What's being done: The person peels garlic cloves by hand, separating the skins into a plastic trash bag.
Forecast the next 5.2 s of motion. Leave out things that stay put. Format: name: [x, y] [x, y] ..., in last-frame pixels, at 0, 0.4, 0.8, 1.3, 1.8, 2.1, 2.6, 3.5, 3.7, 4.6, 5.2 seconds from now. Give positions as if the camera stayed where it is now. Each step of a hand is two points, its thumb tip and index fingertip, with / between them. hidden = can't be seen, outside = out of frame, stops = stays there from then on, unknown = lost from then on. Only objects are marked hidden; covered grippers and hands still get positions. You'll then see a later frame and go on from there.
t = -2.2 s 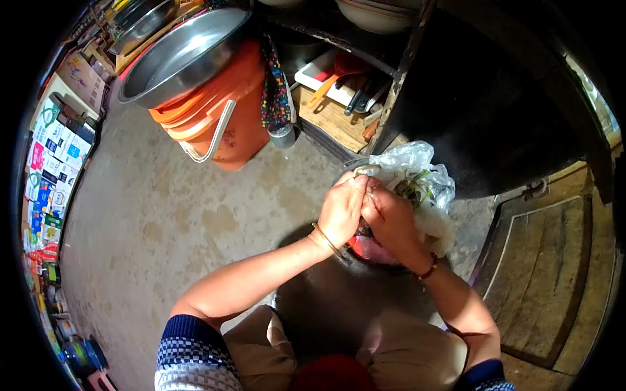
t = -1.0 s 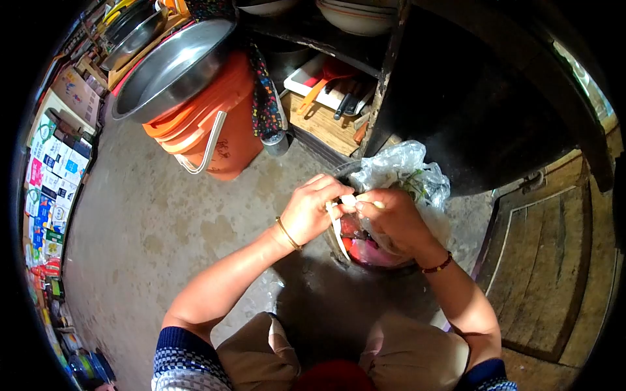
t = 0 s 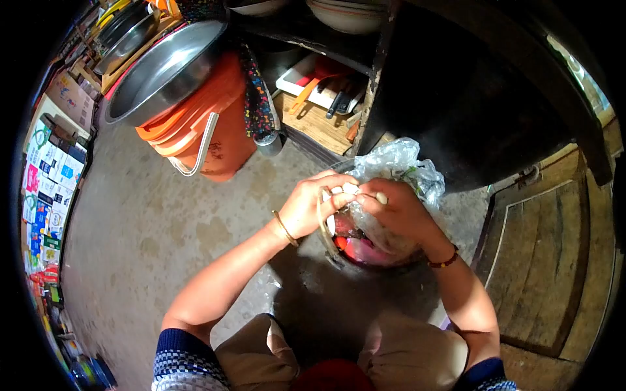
garlic bulb with long dry stem: [330, 198] [334, 209] [338, 212] [337, 214] [335, 214] [331, 208] [338, 208] [343, 201] [342, 202] [349, 206] [345, 193]
garlic clove: [350, 189] [346, 197] [352, 201] [350, 200] [351, 200] [350, 195] [354, 196] [361, 188] [363, 191] stops
left hand: [352, 196]/[353, 183] [344, 204]/[351, 189] [355, 206]/[358, 195] [344, 205]/[354, 191] [354, 204]/[360, 192] [354, 202]/[360, 188] [359, 199]/[361, 189] [366, 194]/[366, 179] [364, 194]/[367, 183] [361, 186]/[360, 181] [370, 189]/[365, 184]
right hand: [362, 202]/[360, 198] [357, 205]/[353, 198] [358, 210]/[354, 195] [360, 206]/[356, 205] [356, 217]/[351, 195] [363, 196]/[356, 196] [362, 196]/[362, 195] [368, 191]/[367, 190] [370, 191]/[366, 190] [366, 202]/[370, 195] [367, 201]/[373, 194]

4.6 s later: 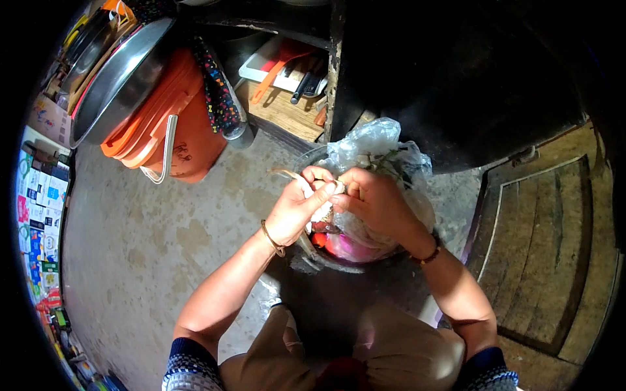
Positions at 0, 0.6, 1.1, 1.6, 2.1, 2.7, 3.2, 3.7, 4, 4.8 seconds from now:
garlic bulb with long dry stem: [317, 207] [310, 192] [306, 193] [306, 204] [310, 211] [312, 199] [306, 196] [314, 202] [315, 202] [320, 209]
garlic clove: [338, 187] [337, 190] [334, 186] [327, 192] [336, 193] [335, 185] [335, 192] [336, 187] [334, 184] [332, 183]
left hand: [329, 183]/[328, 176] [340, 186]/[333, 180] [334, 186]/[330, 180] [335, 201]/[333, 186] [340, 203]/[341, 188] [310, 171]/[326, 166] [333, 194]/[333, 191] [331, 185]/[334, 183] [331, 185]/[331, 184] [321, 179]/[331, 183]
right hand: [336, 201]/[341, 191] [337, 200]/[345, 190] [337, 197]/[342, 187] [338, 191]/[335, 188] [343, 197]/[341, 205] [341, 193]/[333, 193] [341, 193]/[338, 182] [348, 189]/[344, 188] [346, 186]/[344, 190] [346, 187]/[345, 185]

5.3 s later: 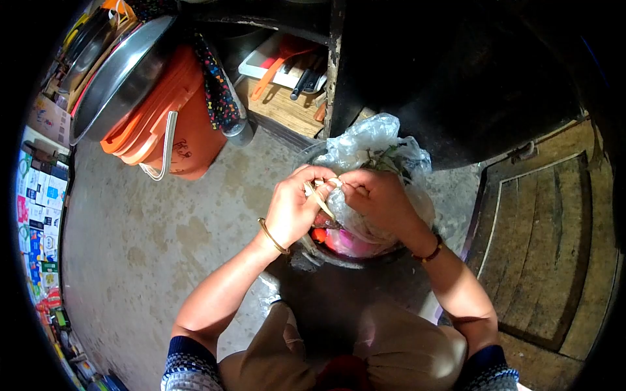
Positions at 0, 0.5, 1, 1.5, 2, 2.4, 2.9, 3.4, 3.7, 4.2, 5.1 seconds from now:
garlic bulb with long dry stem: [314, 192] [310, 196] [314, 197] [315, 204] [316, 207] [316, 207] [309, 195] [312, 195] [309, 192] [329, 199] [310, 192]
garlic clove: [335, 182] [335, 183] [337, 183] [329, 179] [338, 183] [333, 184] [332, 184] [334, 190] [336, 185] [345, 189] hidden
peeled garlic clove: [361, 191] hidden hidden hidden [375, 181] [369, 188] hidden hidden hidden [358, 194] hidden
left hand: [330, 184]/[332, 180] [332, 182]/[334, 178] [338, 188]/[342, 176] [323, 176]/[328, 170] [329, 188]/[336, 178] [329, 188]/[335, 179] [335, 192]/[334, 184] [337, 193]/[334, 186] [338, 191]/[336, 183] [348, 196]/[351, 177] [334, 195]/[336, 179]
right hand: [345, 188]/[342, 186] [347, 189]/[345, 187] [346, 187]/[346, 190] [337, 189]/[344, 193] [351, 180]/[351, 179] [345, 189]/[346, 186] [352, 187]/[349, 170] [362, 176]/[360, 166] [360, 177]/[354, 163] [358, 171]/[345, 175] [342, 190]/[343, 194]

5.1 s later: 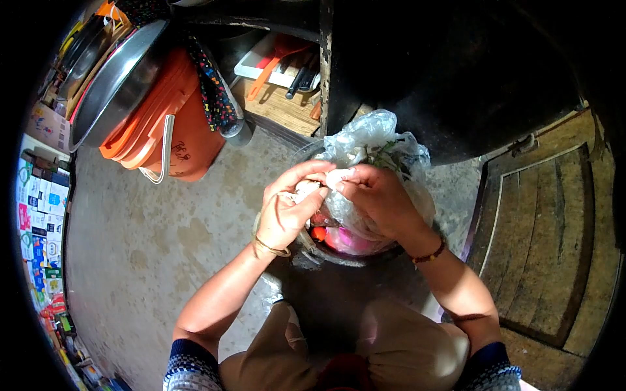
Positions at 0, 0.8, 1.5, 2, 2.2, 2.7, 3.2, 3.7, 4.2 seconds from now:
garlic bulb with long dry stem: [305, 191] [315, 210] [312, 209] [314, 212] [312, 209] [312, 211] [309, 207] [308, 190] [309, 198]
garlic clove: [336, 178] [336, 192] [333, 183] stops
left hand: [329, 192]/[331, 176] [336, 195]/[337, 190] [327, 188]/[334, 180] [330, 189]/[338, 186] [324, 187]/[333, 184] [326, 189]/[336, 190] [323, 184]/[330, 175] stops
right hand: [338, 188]/[339, 191] [344, 182]/[346, 186] [340, 187]/[343, 190] [343, 186]/[345, 188] [353, 176]/[352, 182] [342, 191]/[342, 186] [352, 183]/[355, 177] [341, 184]/[340, 187] [340, 191]/[342, 189]

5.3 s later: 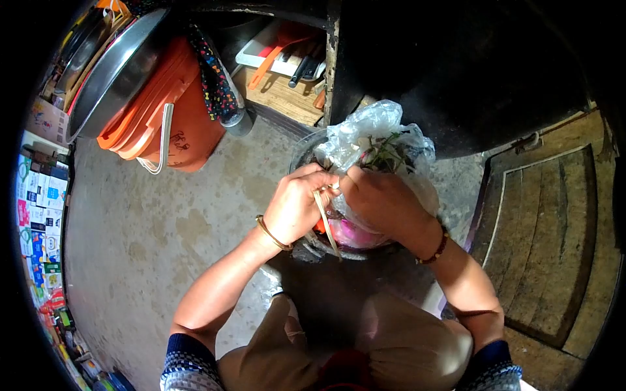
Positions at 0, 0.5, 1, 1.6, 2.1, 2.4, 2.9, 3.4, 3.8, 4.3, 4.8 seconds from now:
garlic bulb with long dry stem: [319, 193] [311, 184] [308, 181] [322, 196] [309, 185] [308, 184] [313, 191] [315, 190] [309, 194] [310, 187] [305, 179]
garlic clove: [335, 184] [342, 174] [328, 176] [333, 181] [328, 179] [331, 180] [330, 181] [332, 181] [322, 172] [332, 183] [329, 177]
left hand: [335, 191]/[336, 180] [341, 182]/[341, 169] [333, 184]/[329, 170] [326, 188]/[331, 176] [333, 189]/[331, 174] [336, 187]/[332, 173] [335, 187]/[334, 176] [334, 188]/[332, 176] [330, 180]/[331, 166] [335, 186]/[330, 183] [333, 178]/[329, 172]
right hand: [356, 196]/[355, 188] [348, 180]/[352, 178] [341, 181]/[347, 179] [342, 184]/[343, 185] [348, 176]/[353, 185] [340, 185]/[344, 187] [344, 188]/[344, 187] [343, 183]/[344, 185] [351, 182]/[355, 184] [343, 183]/[343, 174] [354, 179]/[359, 175]

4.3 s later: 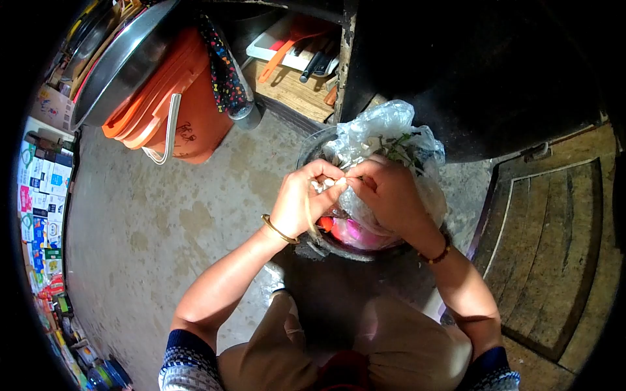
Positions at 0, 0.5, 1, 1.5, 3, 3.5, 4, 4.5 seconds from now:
garlic bulb with long dry stem: [318, 186] [313, 177] [312, 186] [311, 189] [310, 188] [313, 190] [310, 196] [315, 194]
garlic clove: [340, 183] [338, 176] [337, 181] [339, 187] [335, 194] [339, 183] [330, 172] [343, 188]
left hand: [344, 186]/[339, 182] [342, 178]/[338, 171] [339, 184]/[337, 176] [339, 192]/[338, 186] [335, 194]/[336, 191] [337, 187]/[343, 176] [325, 174]/[331, 169] [339, 186]/[342, 186]
right hand: [352, 183]/[353, 174] [363, 180]/[368, 176] [351, 183]/[354, 176] [354, 190]/[355, 185] [350, 197]/[352, 194] [347, 183]/[350, 182] [361, 177]/[363, 173] [350, 181]/[357, 178]

